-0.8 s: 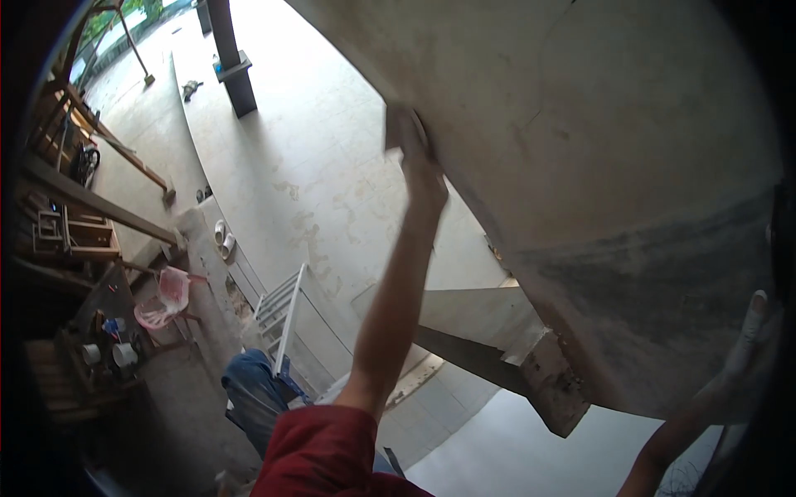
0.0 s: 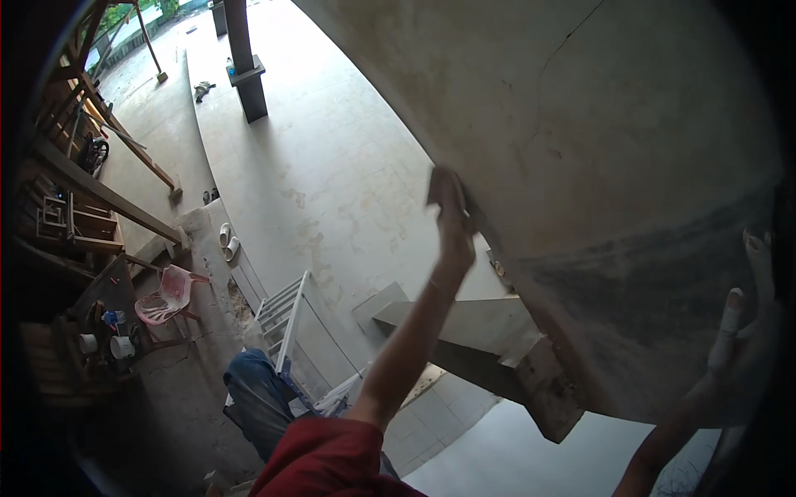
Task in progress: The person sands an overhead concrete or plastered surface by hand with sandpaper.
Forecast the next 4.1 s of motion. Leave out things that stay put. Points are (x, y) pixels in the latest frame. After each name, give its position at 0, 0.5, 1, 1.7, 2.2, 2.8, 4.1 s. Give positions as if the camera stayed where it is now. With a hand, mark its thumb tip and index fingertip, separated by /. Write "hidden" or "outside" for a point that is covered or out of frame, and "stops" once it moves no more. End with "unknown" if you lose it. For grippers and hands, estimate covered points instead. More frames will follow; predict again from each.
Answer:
brown sandpaper sheet: (442, 186) (451, 189) (420, 147) (403, 128) (310, 314) (289, 322) (377, 219)
left hand: (446, 170)/(452, 162) (450, 178)/(449, 171) (452, 166)/(437, 140) (414, 133)/(427, 118) (314, 311)/(320, 319) (289, 327)/(293, 331) (389, 242)/(381, 210)
right hand: (739, 272)/(752, 228) (729, 291)/(747, 244) (735, 291)/(752, 241) (738, 286)/(750, 239) (740, 252)/(759, 203) (411, 255)/(416, 214) unknown

